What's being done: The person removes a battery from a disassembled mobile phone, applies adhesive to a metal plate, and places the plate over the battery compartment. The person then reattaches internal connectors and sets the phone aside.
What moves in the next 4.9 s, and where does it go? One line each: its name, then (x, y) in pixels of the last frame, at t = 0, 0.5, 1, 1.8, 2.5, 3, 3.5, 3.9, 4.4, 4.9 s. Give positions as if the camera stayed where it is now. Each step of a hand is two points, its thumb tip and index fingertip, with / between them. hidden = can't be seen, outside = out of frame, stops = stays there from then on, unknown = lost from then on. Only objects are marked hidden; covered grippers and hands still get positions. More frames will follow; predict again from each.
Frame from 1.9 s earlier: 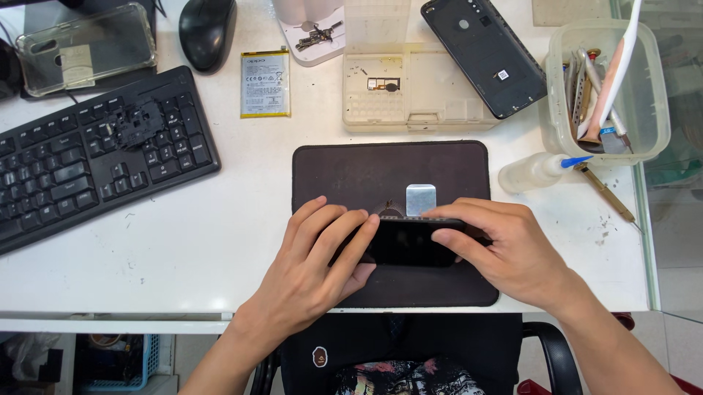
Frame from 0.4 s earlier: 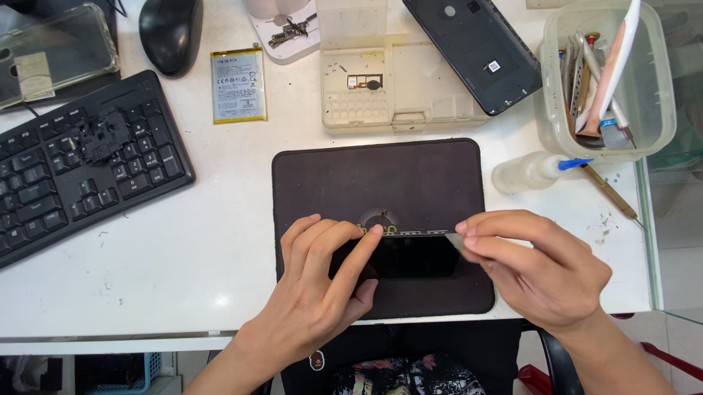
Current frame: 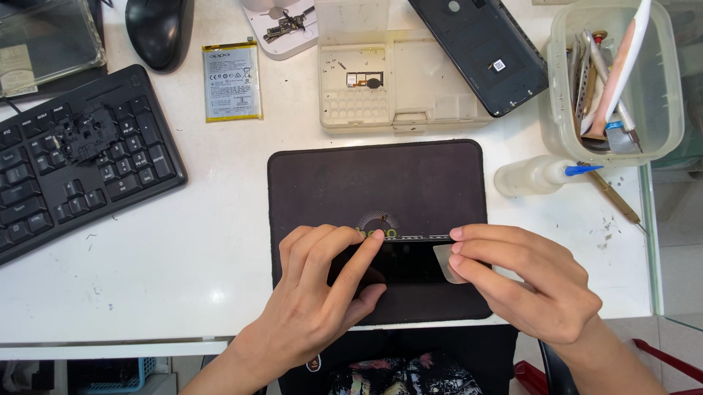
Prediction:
disassembled black phone: (393, 261) (387, 257) (387, 257) (391, 262) (389, 265) (382, 267) (378, 276) (409, 263) (417, 263) (379, 276)
thin metal pry card: (450, 263) (448, 257) (445, 257) (447, 261) (417, 268) (399, 272) (397, 269) (429, 235) (439, 230) (401, 261)
left hand: (378, 289)/(381, 237) (379, 287)/(381, 240) (379, 287)/(379, 241) (378, 289)/(377, 246) (377, 288)/(376, 246) (375, 286)/(366, 248) (372, 297)/(378, 253) (376, 306)/(365, 249) (384, 305)/(375, 254) (364, 297)/(355, 250)
right hand: (452, 255)/(458, 250) (454, 255)/(453, 247) (451, 254)/(451, 244) (451, 260)/(451, 239) (411, 273)/(416, 250) (395, 273)/(399, 253) (413, 278)/(414, 252) (435, 233)/(433, 220) (436, 221)/(442, 215) (405, 269)/(408, 254)

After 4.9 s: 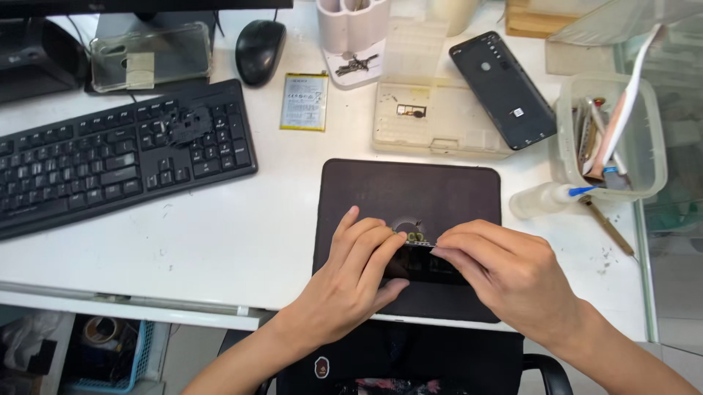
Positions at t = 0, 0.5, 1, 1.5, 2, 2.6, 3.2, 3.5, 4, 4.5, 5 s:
thin metal pry card: (439, 249) (447, 240) (440, 235) (438, 232) (439, 233) (436, 235) (440, 241) (458, 249) (457, 283) (455, 280) (454, 277)
left hand: (402, 287)/(403, 236) (406, 287)/(410, 244) (406, 286)/(415, 256) (401, 279)/(413, 244) (394, 281)/(417, 247) (403, 277)/(417, 251) (405, 278)/(417, 252) (405, 281)/(417, 251) (403, 277)/(416, 251) (406, 273)/(416, 254) (409, 273)/(416, 254)
right hand: (442, 258)/(445, 244) (444, 254)/(447, 240) (435, 249)/(436, 238) (437, 247)/(431, 234) (436, 250)/(441, 249) (434, 249)/(442, 248) (438, 254)/(445, 251) (454, 257)/(457, 240) (461, 279)/(472, 268) (457, 279)/(468, 267) (457, 276)/(467, 263)

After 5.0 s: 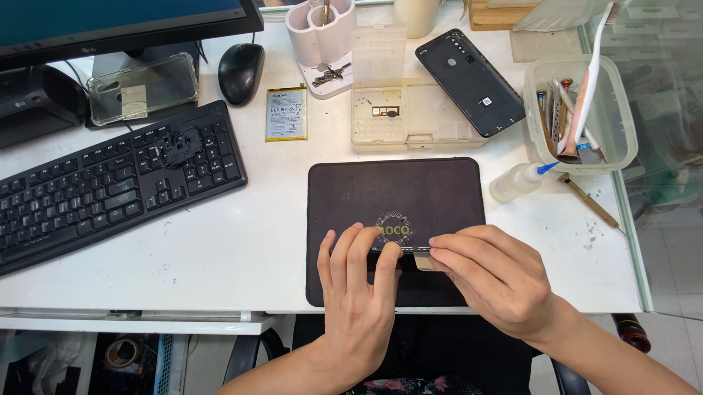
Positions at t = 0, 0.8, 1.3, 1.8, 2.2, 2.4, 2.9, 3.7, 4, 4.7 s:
disassembled black phone: (406, 259) (404, 258) (404, 257) (401, 257) (398, 255) (391, 253) (394, 251) (375, 237) (343, 228) (182, 167)
thin metal pry card: (429, 262) (426, 262) (431, 261) (425, 263) (421, 261) (411, 256) (405, 234) (394, 244) (360, 257) (203, 198)
left hand: (392, 267)/(394, 245) (393, 263)/(393, 245) (392, 271)/(388, 241) (392, 268)/(390, 243) (391, 270)/(382, 237) (392, 270)/(374, 235) (391, 275)/(377, 224) (351, 248)/(356, 201) (334, 270)/(336, 172) (188, 216)/(153, 172)
right hand: (433, 261)/(439, 247) (427, 259)/(433, 246) (430, 258)/(438, 245) (427, 258)/(431, 247) (422, 253)/(426, 244) (414, 250)/(416, 239) (405, 238)/(402, 225) (409, 238)/(399, 223) (385, 246)/(361, 233) (358, 215)/(340, 187)

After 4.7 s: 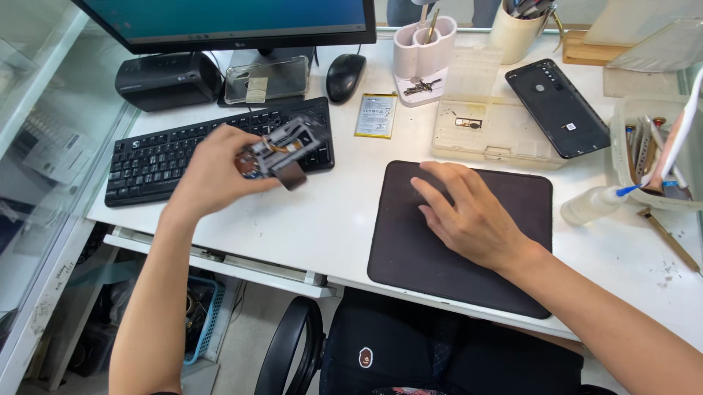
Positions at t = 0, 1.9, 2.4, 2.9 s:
disassembled black phone: (281, 147) (264, 159) stops
thin metal pry card: (291, 176) (280, 186) stops
left hand: (280, 185)/(261, 146) (455, 201)/(447, 194) (454, 200)/(438, 198) (453, 197)/(436, 196)

